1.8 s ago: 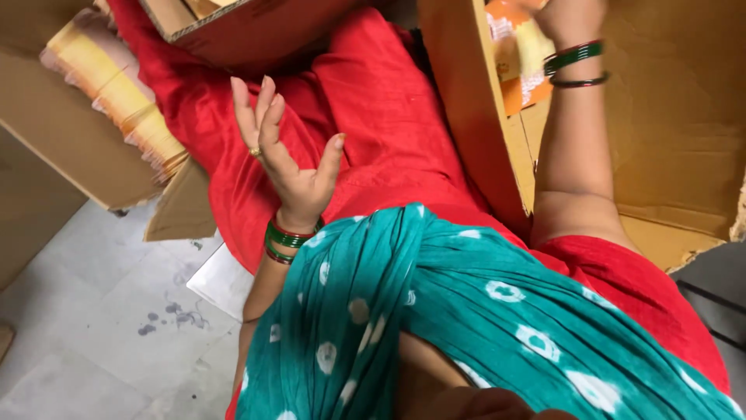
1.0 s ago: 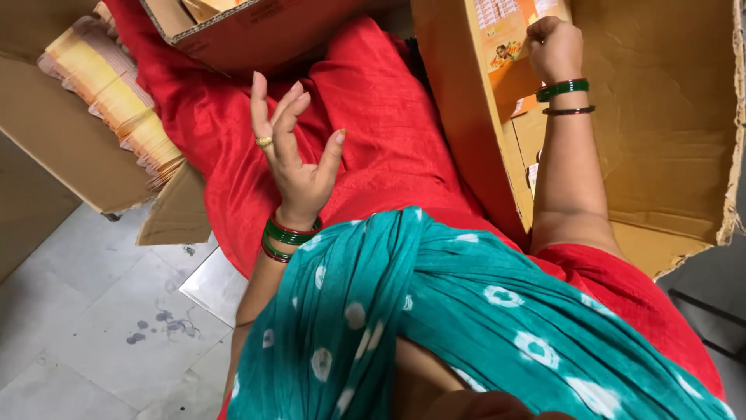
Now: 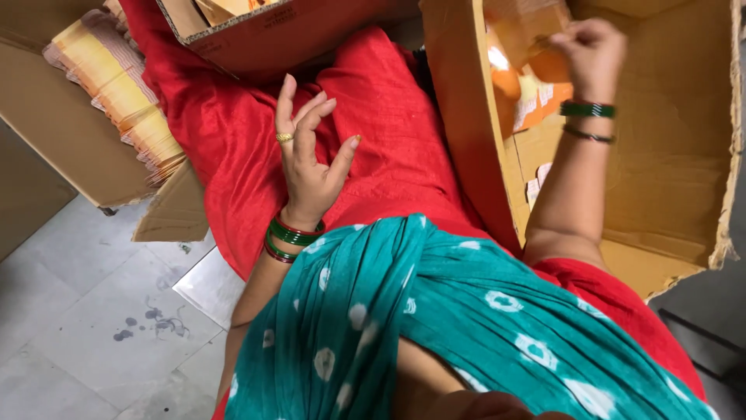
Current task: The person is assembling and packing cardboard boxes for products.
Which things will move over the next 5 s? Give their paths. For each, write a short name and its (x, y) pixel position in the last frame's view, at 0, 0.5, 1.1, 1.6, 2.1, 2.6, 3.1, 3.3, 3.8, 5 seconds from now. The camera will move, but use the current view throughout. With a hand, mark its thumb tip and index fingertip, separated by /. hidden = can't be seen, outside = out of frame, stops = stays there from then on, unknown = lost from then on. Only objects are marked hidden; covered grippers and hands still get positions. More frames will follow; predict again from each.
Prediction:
orange and yellow product carton: (522, 47) (350, 99) (346, 129) (344, 164) (355, 171) (371, 84) hidden hidden hidden hidden
orange and yellow product carton: hidden hidden hidden hidden hidden hidden hidden (508, 65) (529, 44) (340, 121)
left hand: (354, 135)/(326, 103) (334, 142)/(321, 101) (363, 162)/(284, 107) (334, 148)/(308, 130) (350, 165)/(287, 110) (352, 181)/(295, 128) (352, 137)/(317, 107) (367, 139)/(340, 105) (360, 134)/(336, 104) (343, 147)/(307, 109)
right hand: (553, 38)/(565, 32) (413, 100)/(390, 58) (343, 139)/(383, 59) (344, 124)/(362, 94) (358, 126)/(360, 114) (391, 105)/(394, 104) (526, 15)/(544, 23) (514, 89)/(524, 67) (570, 46)/(574, 46) (331, 142)/(358, 85)

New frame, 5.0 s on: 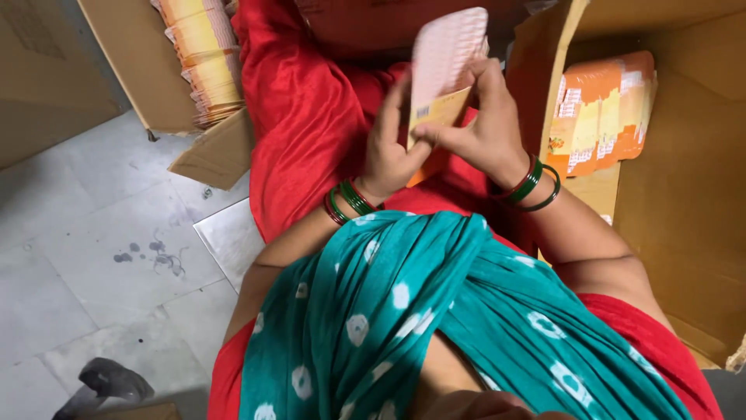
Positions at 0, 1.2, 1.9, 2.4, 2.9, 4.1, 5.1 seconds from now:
orange and yellow product carton: (441, 103) (438, 152) hidden hidden hidden hidden hidden
orange and yellow product carton: hidden hidden hidden (579, 116) (685, 62) (446, 121) (457, 138)
left hand: (429, 130)/(419, 80) (443, 145)/(409, 77) (466, 158)/(427, 88) (445, 120)/(432, 81) (412, 122)/(437, 90) (446, 155)/(397, 56) (453, 152)/(414, 67)
right hand: (423, 120)/(470, 73) (459, 111)/(464, 101) (533, 26)/(547, 18) (579, 124)/(597, 110) (740, 59)/(740, 67) (463, 122)/(492, 87) (477, 102)/(487, 88)

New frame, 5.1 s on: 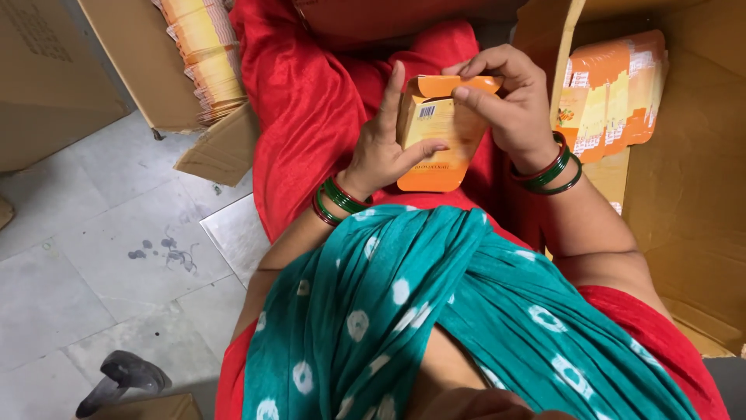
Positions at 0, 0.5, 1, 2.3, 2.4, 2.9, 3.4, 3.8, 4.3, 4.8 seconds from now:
orange and yellow product carton: (443, 132) (451, 71) hidden hidden hidden hidden hidden hidden hidden hidden
orange and yellow product carton: hidden hidden hidden (439, 82) (448, 84) (426, 140) (419, 146) (425, 144) outside hidden
left hand: (441, 145)/(394, 64) (440, 144)/(392, 63) (444, 132)/(417, 58) (417, 131)/(406, 79) (418, 135)/(396, 77) (421, 139)/(399, 97) (416, 133)/(373, 79) (421, 140)/(395, 96) (437, 151)/(376, 70) (437, 139)/(426, 85)
right hand: (460, 94)/(469, 79) (481, 76)/(494, 54) unknown

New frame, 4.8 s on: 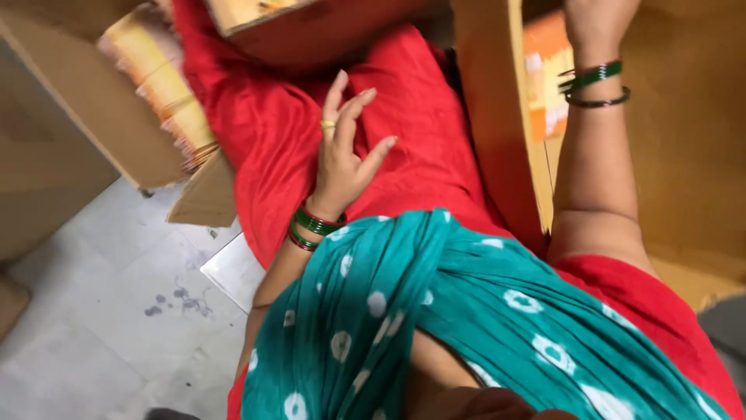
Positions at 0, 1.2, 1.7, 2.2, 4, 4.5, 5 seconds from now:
orange and yellow product carton: hidden (392, 91) (372, 118) (375, 151) hidden hidden hidden
left hand: (393, 143)/(368, 95) (384, 150)/(375, 117) (385, 173)/(314, 113) (371, 152)/(339, 123) (385, 145)/(341, 92) (410, 148)/(391, 97) (380, 163)/(391, 116)

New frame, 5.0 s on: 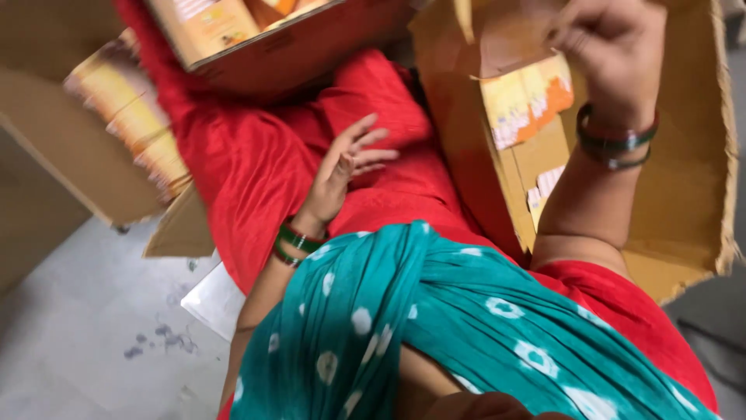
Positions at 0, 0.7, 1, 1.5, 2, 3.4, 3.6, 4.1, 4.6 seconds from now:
orange and yellow product carton: (513, 29) (329, 137) (332, 130) (345, 159) (349, 163) hidden hidden hidden hidden
left hand: (355, 163)/(365, 117) (322, 182)/(362, 138) (322, 149)/(290, 104) (342, 148)/(306, 128) (337, 155)/(265, 118) (354, 159)/(325, 113) (327, 139)/(285, 99) (378, 180)/(370, 131) (383, 164)/(376, 117)
right hand: (558, 36)/(562, 24) (339, 169)/(319, 96) (317, 143)/(344, 49) (331, 129)/(349, 103) (344, 119)/(346, 107) unknown

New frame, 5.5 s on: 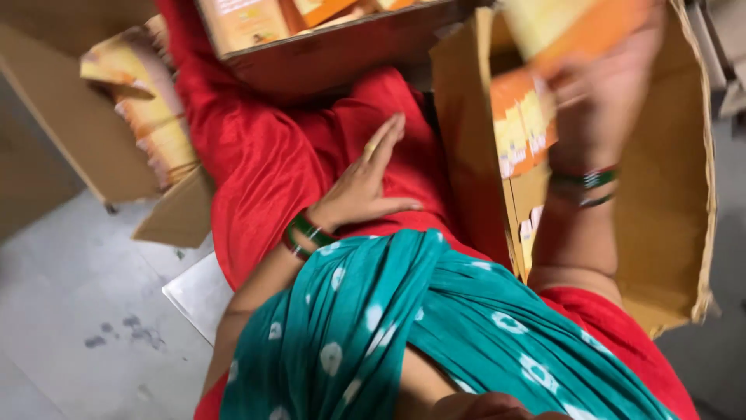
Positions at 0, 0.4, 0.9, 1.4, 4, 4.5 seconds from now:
orange and yellow product carton: (571, 23) (318, 142) (357, 145) (367, 151) hidden hidden
orange and yellow product carton: hidden hidden hidden hidden (576, 72) (357, 140)
left hand: (418, 204)/(398, 120) (355, 212)/(302, 93) (365, 184)/(347, 112) (355, 144)/(333, 123) (380, 147)/(380, 107) (334, 156)/(385, 142)
right hand: (597, 65)/(605, 55) (383, 184)/(358, 149) (360, 170)/(362, 111) (376, 127)/(376, 100) (606, 105)/(615, 88) (367, 146)/(357, 83)

